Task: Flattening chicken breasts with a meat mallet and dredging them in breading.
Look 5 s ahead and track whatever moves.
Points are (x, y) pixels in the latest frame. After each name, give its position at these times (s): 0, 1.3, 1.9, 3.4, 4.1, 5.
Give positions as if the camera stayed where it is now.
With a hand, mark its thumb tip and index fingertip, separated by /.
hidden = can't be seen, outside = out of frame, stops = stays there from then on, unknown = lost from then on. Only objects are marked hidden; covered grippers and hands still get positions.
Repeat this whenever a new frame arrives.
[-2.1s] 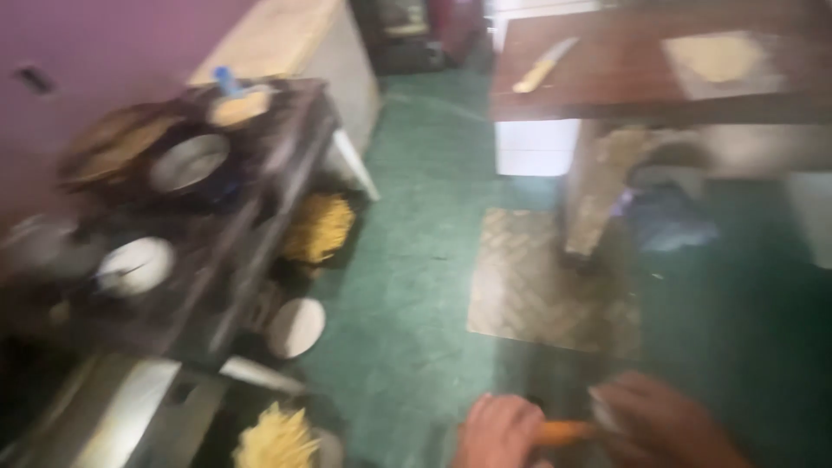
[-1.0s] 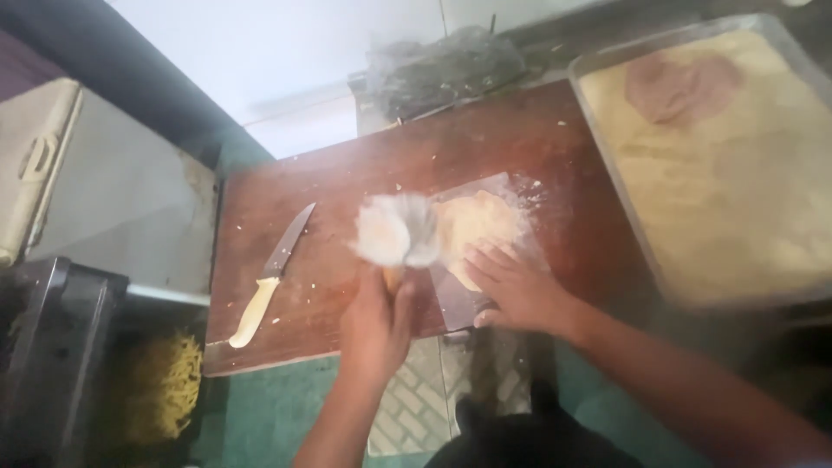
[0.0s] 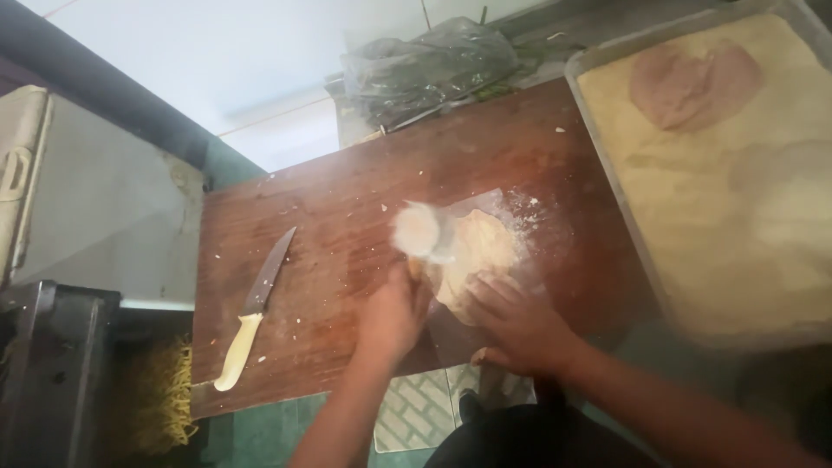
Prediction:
plastic-wrapped meat mallet with wooden handle: (417, 247) (466, 276) (456, 318) (401, 265) (426, 271) (469, 245)
left hand: (429, 286)/(408, 284) (471, 309)/(454, 300) (449, 357)/(437, 354) (398, 297)/(383, 295) (428, 308)/(410, 308) (479, 279)/(458, 280)
right hand: (476, 363)/(461, 303) (509, 309)/(525, 250) (515, 311)/(515, 254) (474, 321)/(469, 289) (484, 309)/(486, 274) (506, 297)/(528, 244)

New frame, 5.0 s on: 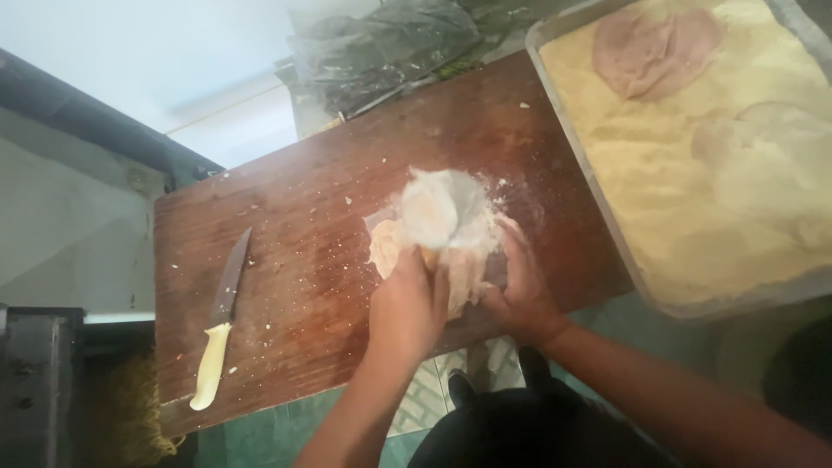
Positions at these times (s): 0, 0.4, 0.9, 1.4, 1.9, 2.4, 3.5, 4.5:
plastic-wrapped meat mallet with wooden handle: (435, 234) (446, 287) (421, 315) (395, 258) (435, 210) (386, 232) (380, 281) (409, 242)
left hand: (447, 269)/(427, 271) (437, 320)/(425, 316) (420, 353)/(407, 345) (409, 296)/(388, 297) (437, 252)/(421, 251) (397, 271)/(382, 276) (395, 317)/(377, 318) (414, 279)/(397, 282)
right hand: (477, 284)/(496, 227) (487, 283)/(499, 225) (489, 287)/(489, 233) (483, 287)/(482, 241) (475, 281)/(470, 247) (456, 288)/(451, 255) (455, 299)/(452, 262) (480, 283)/(482, 236)

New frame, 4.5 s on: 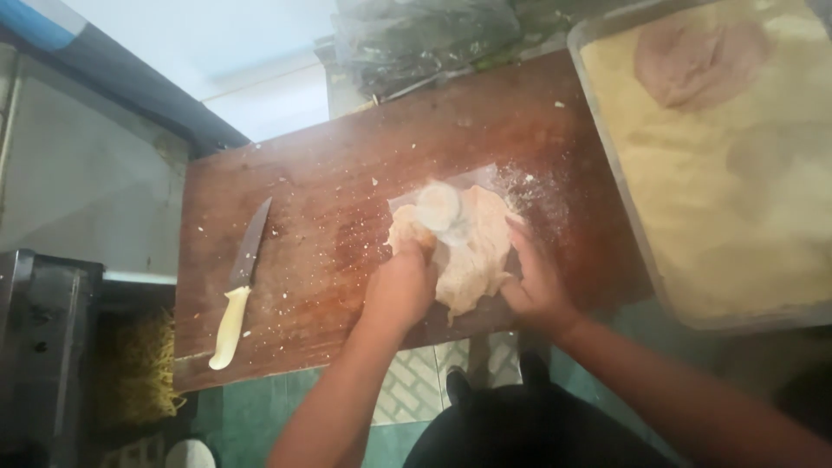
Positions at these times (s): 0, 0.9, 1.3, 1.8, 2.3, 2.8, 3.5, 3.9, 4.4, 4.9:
plastic-wrapped meat mallet with wooden handle: (433, 225) (401, 216) (411, 263) (449, 295) (396, 285) (478, 207) (461, 196) (482, 249) (456, 299) (424, 294)
left hand: (435, 262)/(416, 264) (401, 260)/(384, 260) (424, 299)/(404, 291) (440, 330)/(427, 325) (423, 319)/(402, 317) (473, 250)/(454, 251) (474, 235)/(456, 235) (475, 289)/(455, 286) (446, 330)/(434, 324) (423, 327)/(414, 318)
right hand: (497, 274)/(504, 229) (470, 287)/(483, 238) (482, 278)/(494, 233) (494, 278)/(496, 232) (498, 284)/(496, 260) (491, 286)/(496, 262) (493, 281)/(494, 253) (517, 271)/(523, 230) (519, 278)/(517, 235) (501, 281)/(498, 240)

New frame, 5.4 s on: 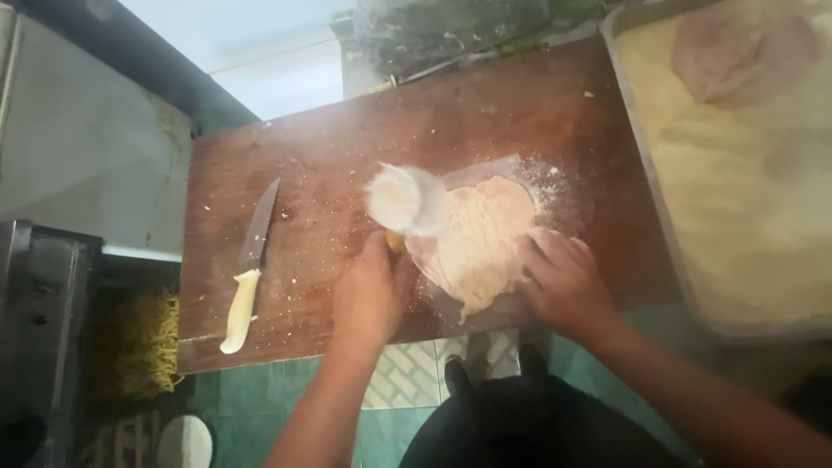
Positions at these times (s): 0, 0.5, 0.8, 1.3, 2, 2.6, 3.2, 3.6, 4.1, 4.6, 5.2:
plastic-wrapped meat mallet with wooden handle: (398, 221) (435, 197) (468, 193) (585, 163) (593, 159) stops
large flattened chicken cutlet: (472, 242) (472, 242) (472, 242) (472, 242) (470, 247) (463, 275) (682, 275) outside (831, 180) outside (795, 234)
breaded chicken breast: (826, 181) (826, 181) (826, 181) (826, 181) (826, 181) (826, 181) (826, 181) (826, 181) (783, 196) outside (822, 79)
left hand: (411, 261)/(393, 255) (438, 243)/(420, 240) (471, 236)/(453, 228) (458, 293)/(455, 276) (435, 211)/(417, 204) (417, 288)/(413, 280) (592, 279)/(600, 255) (809, 210)/(831, 198) (801, 206)/(812, 188) outside (759, 196)/(735, 184)
right hand: (516, 270)/(516, 243) (512, 274)/(513, 243) (512, 275)/(515, 238) (583, 211)/(596, 182) (492, 202)/(495, 187) (504, 256)/(496, 251) (771, 276)/(765, 260) outside outside/(819, 138) outside outside

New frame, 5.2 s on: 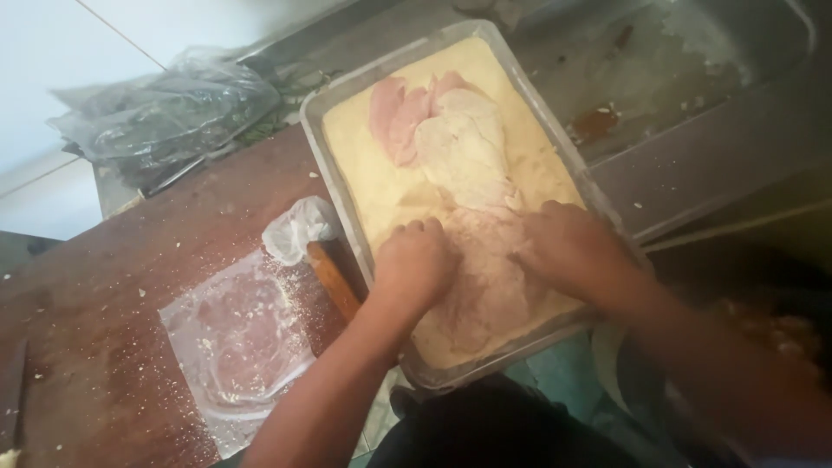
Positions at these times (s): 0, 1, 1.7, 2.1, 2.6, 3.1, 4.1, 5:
knife with cream handle: (10, 429) (10, 429) (10, 429) (10, 429) (10, 429) (10, 429) (21, 434) (102, 405)
large flattened chicken cutlet: (486, 276) (471, 246) (484, 283) (478, 277) (475, 288) (254, 333) (135, 366) (141, 360)
left hand: (450, 250)/(431, 243) (431, 297)/(447, 279) (425, 250)/(421, 249) (437, 258)/(421, 255) (431, 276)/(465, 260) (151, 388)/(155, 353) outside/(7, 467) outside/(84, 421)
right hand: (518, 256)/(537, 241) (523, 241)/(521, 243) (528, 217)/(537, 213) (512, 223)/(495, 205) unknown

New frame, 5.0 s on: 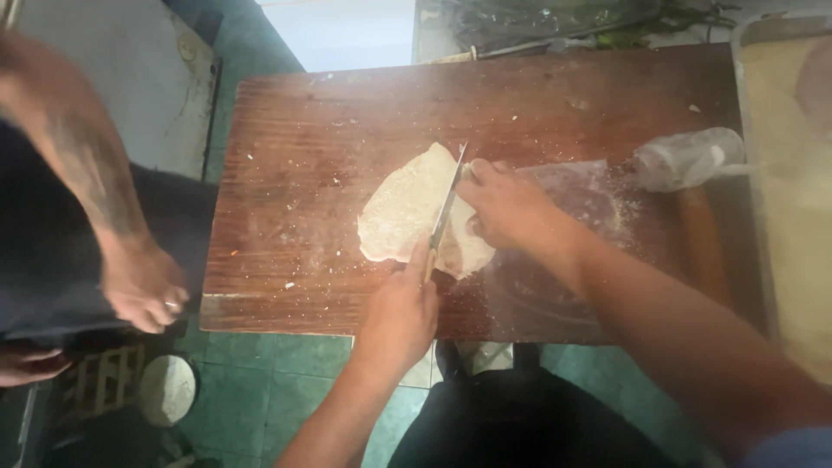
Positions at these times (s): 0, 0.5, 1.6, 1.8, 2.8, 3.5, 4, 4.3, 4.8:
knife with cream handle: (437, 238) (439, 226) (376, 294) (408, 263) (430, 240) (267, 251) stops
large flattened chicken cutlet: (416, 212) (416, 212) (416, 212) (416, 212) (416, 212) (414, 219) (415, 231) (504, 240) (559, 242)
small breaded chicken slice: hidden hidden (466, 246) (464, 242) (464, 250) (333, 183) stops
left hand: (432, 288)/(424, 244) (434, 278)/(427, 237) (357, 359)/(349, 312) (386, 317)/(386, 267) (408, 298)/(415, 249) (275, 294)/(260, 259) (382, 237)/(373, 237) (468, 213)/(469, 195) (551, 209)/(555, 194)
right hand: (474, 224)/(467, 195) (476, 227)/(468, 198) (484, 209)/(475, 197) (485, 198)/(480, 187) (474, 236)/(467, 219) (437, 178)/(418, 153) (435, 217)/(436, 203) (559, 277)/(560, 261) (672, 256)/(709, 204)

